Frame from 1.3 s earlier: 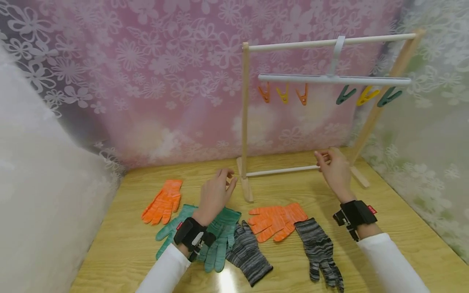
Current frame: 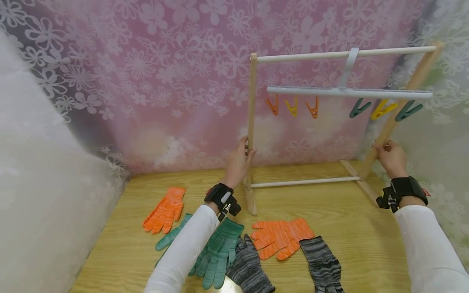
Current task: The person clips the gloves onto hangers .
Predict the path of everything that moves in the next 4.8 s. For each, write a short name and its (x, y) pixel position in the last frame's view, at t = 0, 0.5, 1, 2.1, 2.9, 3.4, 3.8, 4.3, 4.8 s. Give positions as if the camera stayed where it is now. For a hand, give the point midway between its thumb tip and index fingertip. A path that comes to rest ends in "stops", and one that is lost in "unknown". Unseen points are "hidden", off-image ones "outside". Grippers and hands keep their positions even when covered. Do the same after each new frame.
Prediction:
wooden drying rack: (321, 123) (322, 123) (316, 123) (293, 123) (278, 124) (267, 124) (258, 125) (252, 125) (246, 125)
pale blue hanger with colored clips: (344, 92) (343, 92) (335, 93) (310, 93) (291, 95) (279, 96) (268, 96) (262, 97) (256, 96)
left hand: (256, 142) (257, 145) (249, 146) (228, 147) (214, 148) (204, 150) (195, 151) (190, 151) (186, 151)
right hand: (379, 145) (379, 146) (374, 149) (353, 152) (338, 151) (328, 151) (320, 150) (315, 150) (310, 149)

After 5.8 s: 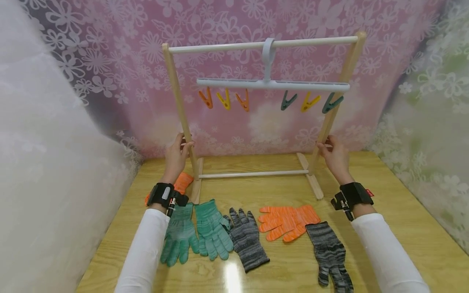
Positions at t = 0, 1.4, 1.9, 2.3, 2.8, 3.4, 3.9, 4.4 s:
left hand: (196, 138) (293, 120) (324, 113) (336, 108) (348, 112) (355, 117) (345, 122) (340, 124)
right hand: (321, 140) (339, 155) (335, 171) (333, 179) (330, 185) (328, 204) (326, 224) (328, 229)

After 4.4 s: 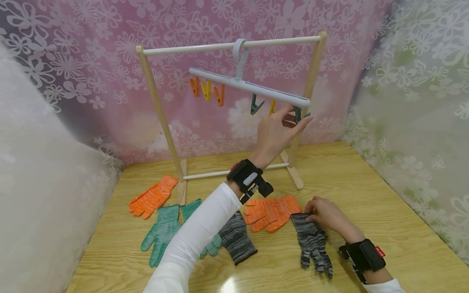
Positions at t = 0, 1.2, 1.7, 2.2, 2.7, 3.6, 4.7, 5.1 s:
gray striped glove: (311, 240) (305, 225) (297, 205) (290, 189) (287, 176) (287, 159) (289, 156) (290, 156)
left hand: (309, 118) (304, 120) (304, 120) (303, 121) (303, 121) (298, 117) (295, 117) (294, 117)
right hand: (308, 217) (304, 198) (299, 182) (296, 168) (296, 156) (301, 137) (300, 128) (300, 128)

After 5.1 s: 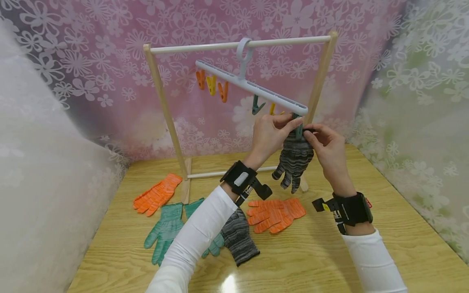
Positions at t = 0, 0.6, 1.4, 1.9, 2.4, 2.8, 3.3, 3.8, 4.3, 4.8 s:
gray striped glove: (295, 157) (295, 159) (294, 157) (292, 158) (291, 158) (291, 158) (292, 158) (290, 159) (288, 159) (282, 152)
left hand: (301, 118) (300, 119) (301, 123) (299, 123) (292, 127) (285, 131) (271, 128) (280, 116) (286, 112) (285, 114)
right hand: (307, 129) (305, 130) (306, 130) (306, 134) (307, 134) (306, 134) (307, 134) (305, 136) (307, 138) (300, 163)

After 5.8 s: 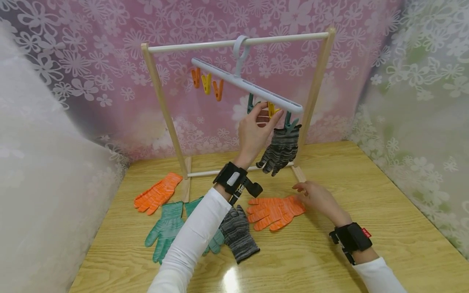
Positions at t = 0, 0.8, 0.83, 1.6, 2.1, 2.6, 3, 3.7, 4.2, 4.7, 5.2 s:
orange knit glove: (276, 212) (275, 212) (275, 212) (285, 194) (284, 180) (284, 175) (282, 175) (265, 152) (260, 150) (258, 148) (257, 147)
right hand: (297, 193) (297, 201) (297, 201) (302, 174) (300, 155) (297, 144) (295, 144) (294, 130) (287, 127) (283, 128) (280, 126)

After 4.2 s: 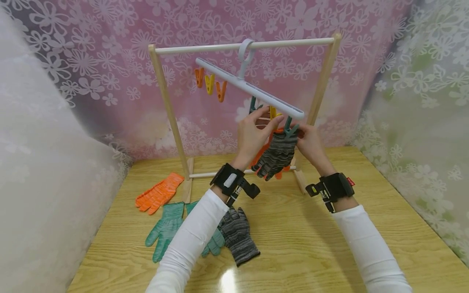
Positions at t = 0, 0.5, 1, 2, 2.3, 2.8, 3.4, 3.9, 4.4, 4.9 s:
left hand: (281, 114) (280, 114) (279, 112) (278, 113) (278, 114) (279, 115) (267, 110) (255, 103) (266, 103) (266, 104)
right hand: (290, 131) (286, 131) (284, 129) (289, 129) (287, 128) (286, 128) (289, 141) (289, 143) (288, 151) (281, 174)

